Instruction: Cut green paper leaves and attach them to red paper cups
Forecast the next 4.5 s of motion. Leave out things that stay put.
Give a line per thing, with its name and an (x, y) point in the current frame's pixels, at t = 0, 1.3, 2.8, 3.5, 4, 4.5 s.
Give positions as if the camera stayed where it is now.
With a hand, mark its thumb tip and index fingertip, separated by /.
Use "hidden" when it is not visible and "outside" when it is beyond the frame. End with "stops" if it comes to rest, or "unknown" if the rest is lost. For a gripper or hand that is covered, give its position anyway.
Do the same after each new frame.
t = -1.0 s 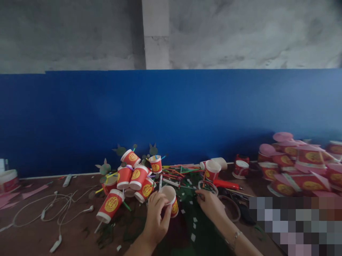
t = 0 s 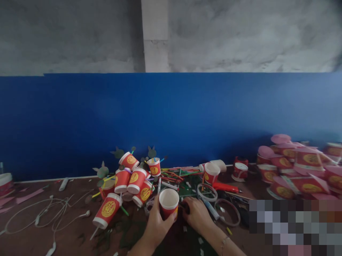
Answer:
red paper cup: (169, 203) (157, 203) (151, 195) (151, 195) (167, 203) (172, 210)
wooden stick: (199, 212) (196, 211) hidden (185, 237) (210, 175) (191, 189)
left hand: (173, 212)/(166, 192) (162, 209)/(152, 192) (157, 200)/(147, 188) (158, 200)/(147, 188) (167, 213)/(159, 191) (171, 217)/(168, 196)
right hand: (187, 211)/(183, 207) (179, 202)/(179, 205) (176, 237)/(172, 239) (178, 237)/(175, 246) (211, 160)/(199, 164) (185, 172)/(181, 184)

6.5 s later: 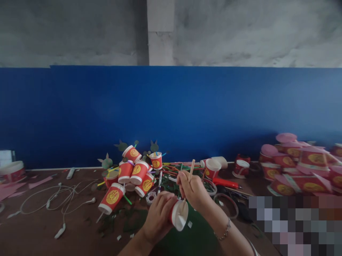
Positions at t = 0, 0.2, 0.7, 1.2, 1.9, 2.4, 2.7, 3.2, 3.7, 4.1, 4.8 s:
red paper cup: (177, 214) (175, 208) (174, 206) (176, 207) (168, 195) (167, 194) (167, 196) (163, 193) stops
wooden stick: (188, 186) (189, 186) (191, 183) (190, 185) (191, 182) (203, 189) (201, 191) (191, 205) (187, 202) (186, 202) (184, 204)
left hand: (175, 212)/(176, 198) (174, 209)/(172, 192) (175, 211)/(170, 189) (173, 212)/(173, 197) (169, 201)/(164, 186) (172, 201)/(162, 182) (174, 204)/(163, 185) (171, 200)/(163, 184) (170, 200)/(162, 185) (169, 200)/(162, 185) (168, 200)/(162, 185)
right hand: (180, 172)/(179, 186) (182, 171)/(180, 184) (184, 170)/(181, 182) (182, 173)/(181, 183) (178, 185)/(176, 184) (177, 185)/(173, 186) (175, 187)/(171, 189) (169, 190)/(163, 195) (166, 188)/(162, 193) (167, 188)/(161, 192) (165, 187)/(159, 192)

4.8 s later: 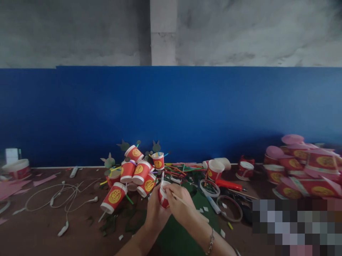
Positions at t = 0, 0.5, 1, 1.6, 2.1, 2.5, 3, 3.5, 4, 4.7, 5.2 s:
red paper cup: (165, 194) (164, 194) (165, 192) (172, 200) (164, 192) (165, 196) (162, 197) (164, 198) (163, 199) (166, 192) (160, 191)
wooden stick: (187, 206) (186, 206) (184, 196) (168, 201) (163, 190) (182, 181) (180, 181) (180, 181) (181, 181) (180, 188) (178, 187)
left hand: (170, 201)/(164, 186) (170, 201)/(165, 187) (170, 196)/(162, 183) (174, 209)/(166, 187) (175, 201)/(170, 188) (173, 203)/(162, 185) (173, 204)/(163, 188) (173, 207)/(160, 186) (173, 207)/(160, 186) (171, 200)/(163, 185) (162, 193)/(156, 180)
right hand: (167, 188)/(161, 193) (168, 186)/(162, 194) (173, 191)/(176, 198) (180, 174)/(182, 190) (178, 177)/(175, 180) (194, 165)/(192, 171) (189, 166)/(187, 173) (189, 167)/(188, 175) (188, 166)/(188, 176) (198, 185)/(196, 189) (198, 194)/(194, 189)

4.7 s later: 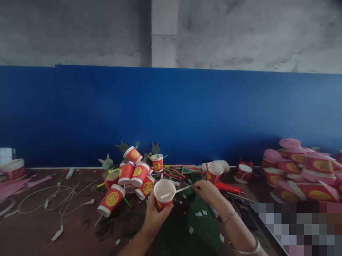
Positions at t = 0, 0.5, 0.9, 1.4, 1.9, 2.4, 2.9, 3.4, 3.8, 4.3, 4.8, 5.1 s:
red paper cup: (165, 194) (159, 193) (162, 195) (167, 199) (171, 204) (160, 194) (160, 195) (163, 198) (163, 197) (165, 197) stops
wooden stick: (179, 191) (176, 190) (177, 195) (173, 218) (191, 206) (208, 195) (204, 198) (183, 213) (172, 224) (176, 231) stops
left hand: (170, 203)/(161, 187) (161, 196)/(155, 183) (166, 202)/(157, 185) unknown
right hand: (197, 188)/(195, 192) (197, 196)/(193, 192) (193, 193)/(186, 181) (174, 218)/(171, 222) (169, 221)/(166, 228) (239, 195)/(227, 195) (224, 200)/(215, 203) (189, 219)/(182, 224) (170, 237)/(173, 240) (182, 238)/(174, 247) stops

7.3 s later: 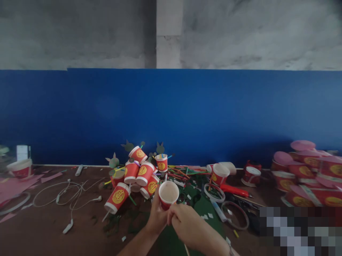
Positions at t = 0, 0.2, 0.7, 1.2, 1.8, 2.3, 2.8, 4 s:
red paper cup: (169, 195) (166, 194) (165, 193) (163, 192) (163, 192) (163, 192) (161, 190) (162, 192)
wooden stick: (180, 229) (182, 228) (182, 227) (183, 225) (184, 225) (183, 225) (177, 222) (198, 226)
left hand: (177, 205)/(168, 186) (176, 204)/(166, 185) (174, 202)/(163, 185) (171, 199)/(161, 184) (172, 199)/(161, 184) (172, 200)/(163, 185) (171, 200)/(164, 189) (169, 197)/(159, 184)
right hand: (177, 216)/(169, 225) (175, 210)/(167, 217) (174, 209)/(167, 211) (173, 202)/(171, 212) (174, 203)/(172, 214) (173, 203)/(171, 214) (169, 199)/(162, 214) (198, 226)/(202, 241)

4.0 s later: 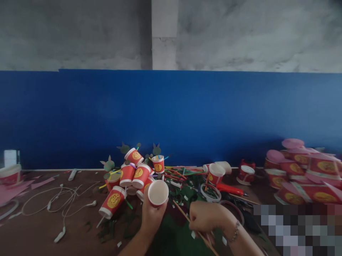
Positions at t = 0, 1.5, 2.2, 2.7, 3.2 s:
red paper cup: (158, 194) (168, 197) (166, 195) (166, 196) (166, 200)
wooden stick: (194, 227) (181, 231) stops
black-handled scissors: (194, 192) (194, 192) (195, 188) (192, 172) (185, 181)
left hand: (166, 199)/(155, 185) (173, 207)/(163, 188) (171, 203)/(161, 187) (172, 203)/(162, 188) (172, 208)/(162, 188)
right hand: (195, 227)/(198, 242) (204, 194)/(199, 192) (204, 195)/(198, 188) (198, 178)/(192, 169) (189, 182)/(186, 175)

